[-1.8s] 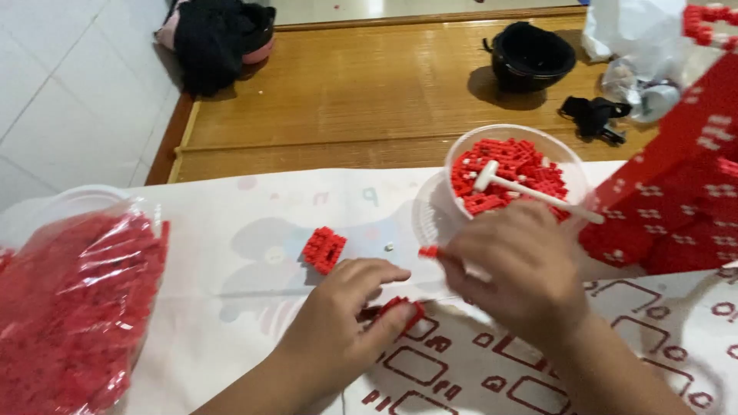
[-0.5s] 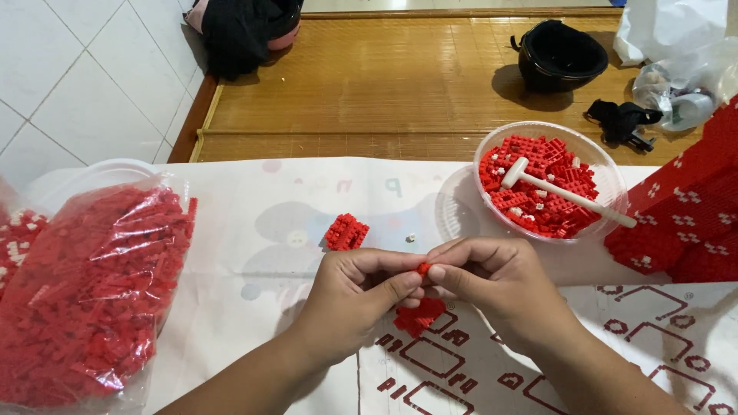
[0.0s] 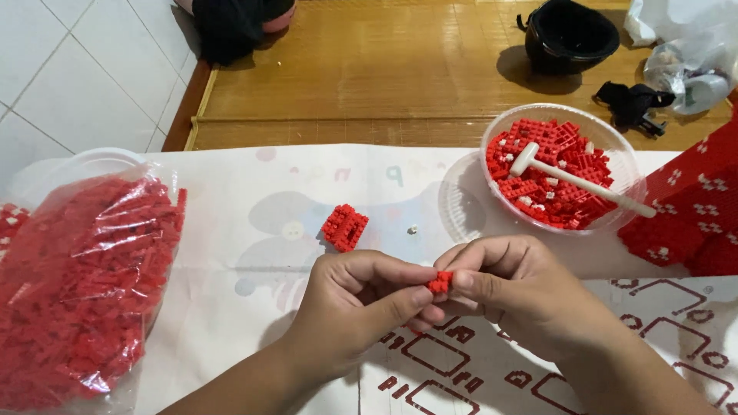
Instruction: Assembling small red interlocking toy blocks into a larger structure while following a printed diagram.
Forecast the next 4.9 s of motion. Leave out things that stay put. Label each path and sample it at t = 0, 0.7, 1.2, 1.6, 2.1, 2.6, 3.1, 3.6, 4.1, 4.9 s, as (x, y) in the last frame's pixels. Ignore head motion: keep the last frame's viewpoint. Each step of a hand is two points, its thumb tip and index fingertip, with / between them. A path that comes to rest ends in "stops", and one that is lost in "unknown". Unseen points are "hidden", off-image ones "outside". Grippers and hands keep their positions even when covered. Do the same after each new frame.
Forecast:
small red brick piece: (441, 282) (431, 273) (436, 279) (436, 274) (455, 239) (438, 249) (431, 254) (435, 268) (460, 229) (455, 256)
left hand: (430, 297)/(434, 281) (430, 282)/(423, 275) (432, 286)/(427, 283) (431, 284)/(426, 280) (418, 259)/(415, 255) (422, 259)/(418, 222) (429, 268)/(428, 251) (436, 279)/(433, 263) (429, 274)/(429, 252) (439, 362)/(437, 272)
right hand: (459, 280)/(449, 288) (438, 282)/(434, 270) (436, 280)/(441, 276) (437, 276)/(442, 271) (456, 244)/(456, 238) (440, 254)/(438, 237) (439, 264)/(436, 250) (442, 268)/(448, 272) (461, 235)/(460, 229) (462, 257)/(451, 232)

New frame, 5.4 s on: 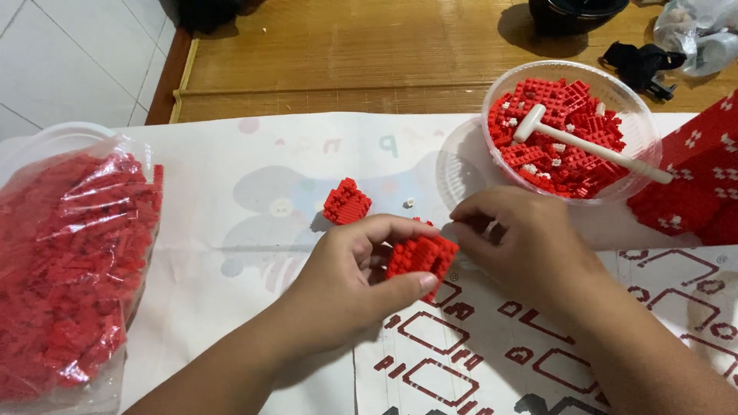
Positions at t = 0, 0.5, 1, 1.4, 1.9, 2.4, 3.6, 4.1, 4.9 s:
red block assembly with slot: (420, 262) (396, 233) (418, 256) (417, 267) (417, 264) (424, 267) (415, 382) (417, 383) (431, 301)
small red brick piece: (454, 229) (455, 228) (457, 226) (431, 242) hidden hidden hidden hidden hidden
left hand: (435, 279)/(440, 236) (413, 246)/(416, 196) (426, 264)/(432, 220) (432, 263)/(436, 236) (422, 251)/(431, 230) (430, 257)/(438, 236) (407, 400)/(415, 394) (413, 400)/(420, 408) (418, 268)/(467, 295)
right hand: (453, 229)/(456, 227) (477, 206)/(468, 203) (450, 245)/(458, 216) (422, 263)/(429, 253) (421, 258)/(429, 239) (427, 257)/(440, 256) unknown

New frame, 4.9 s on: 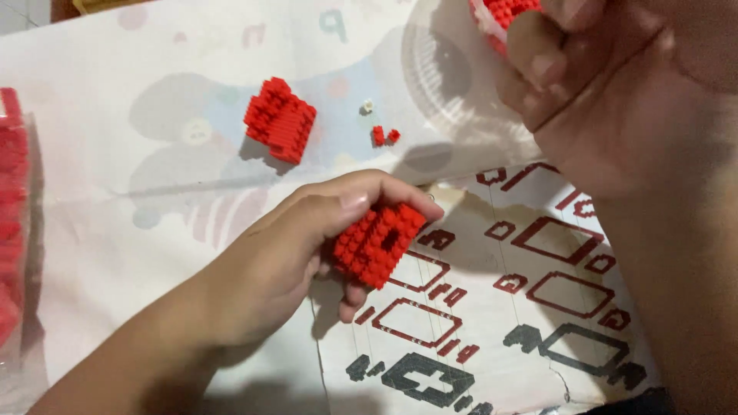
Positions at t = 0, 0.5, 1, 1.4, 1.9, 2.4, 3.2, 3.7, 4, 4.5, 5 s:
red block assembly with slot: (378, 243) (361, 198) (359, 188) (360, 177) (364, 163) (355, 160) (338, 154) (296, 133) (316, 147) (345, 171) (346, 172)
left hand: (366, 196)/(440, 223) (334, 173)/(402, 153) (357, 192)/(400, 144) (367, 181)/(388, 133) (370, 175)/(387, 119) (361, 166)/(377, 121) (338, 171)/(361, 107) (294, 138)/(307, 82) (325, 159)/(327, 99) (362, 186)/(370, 131) (362, 187)/(375, 135)
right hand: outside/(577, 26) (383, 182)/(391, 162) (361, 204)/(363, 183) (365, 189)/(374, 181) (368, 179)/(390, 178) (430, 107)/(415, 95) unknown

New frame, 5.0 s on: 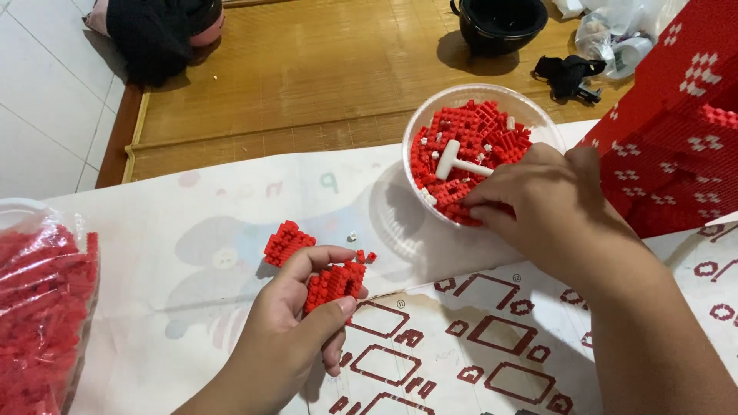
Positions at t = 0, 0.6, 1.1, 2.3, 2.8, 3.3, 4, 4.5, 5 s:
red block assembly with slot: (336, 288) (336, 291) (337, 291) (303, 290) (306, 297) (308, 304) stops
left hand: (347, 299)/(356, 260) (343, 295)/(356, 261) (344, 296)/(358, 262) (352, 302)/(324, 268) (354, 317)/(328, 275) (358, 334)/(330, 282) (356, 308)/(324, 280) (365, 307)/(331, 281) (366, 314)/(336, 289)
right hand: (494, 225)/(491, 197) (489, 177)/(477, 176) (477, 212)/(456, 211) (359, 326)/(361, 307) (376, 328)/(375, 293) (377, 323)/(379, 301) (361, 292)/(359, 288) (364, 286)/(363, 287) (366, 277)/(365, 280)

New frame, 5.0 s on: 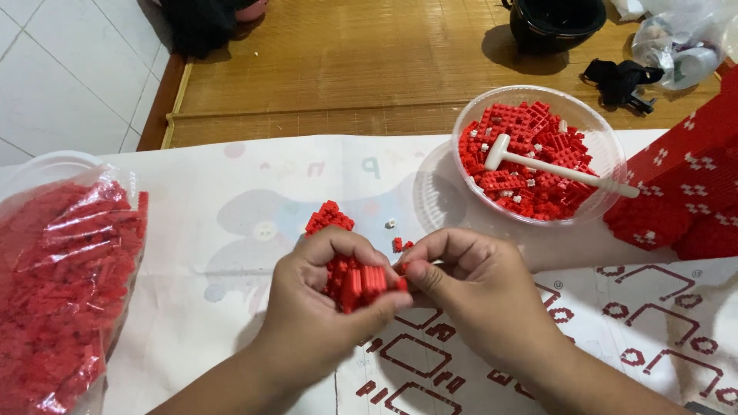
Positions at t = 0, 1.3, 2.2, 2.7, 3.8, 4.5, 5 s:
red block assembly with slot: (356, 284) (357, 263) (393, 292) (385, 303) (387, 305) (382, 308) (378, 298)
left hand: (411, 301)/(383, 273) (376, 273)/(382, 245) (385, 264)/(408, 268) (379, 291)/(410, 280) (382, 296)/(412, 284) (402, 303)/(416, 294) (402, 294)/(409, 279)
right hand: (408, 265)/(406, 268) (398, 301)/(390, 264) (415, 289)/(413, 260) (412, 300)/(401, 279) (411, 304)/(399, 287) (404, 308)/(396, 295) (403, 301)/(400, 282)

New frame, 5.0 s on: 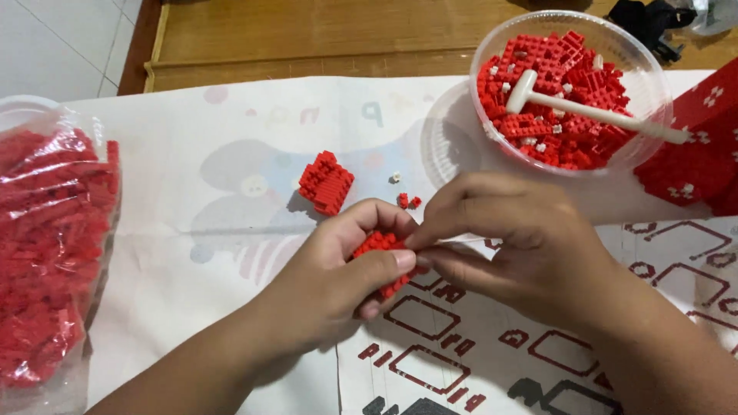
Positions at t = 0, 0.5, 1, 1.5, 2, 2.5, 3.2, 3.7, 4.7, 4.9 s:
red block assembly with slot: (382, 261) (378, 252) (377, 248) (381, 243) (382, 240) (382, 242) (390, 247) (391, 250) (380, 240) (368, 241)
left hand: (408, 256)/(416, 240) (407, 244)/(421, 232) (408, 254)/(422, 236) (401, 241)/(412, 224) (402, 244)/(410, 223) (403, 242)/(413, 225) (406, 258)/(424, 229) (403, 268)/(419, 233) (400, 256)/(398, 227) (386, 249)/(394, 220)
right hand: (411, 264)/(408, 242) (411, 255)/(410, 239) (412, 253)/(413, 241) (419, 247)/(409, 207) (415, 248)/(407, 183) (418, 243)/(403, 208) (418, 255)/(409, 230) (414, 259)/(409, 233) (614, 116)/(526, 120) outside

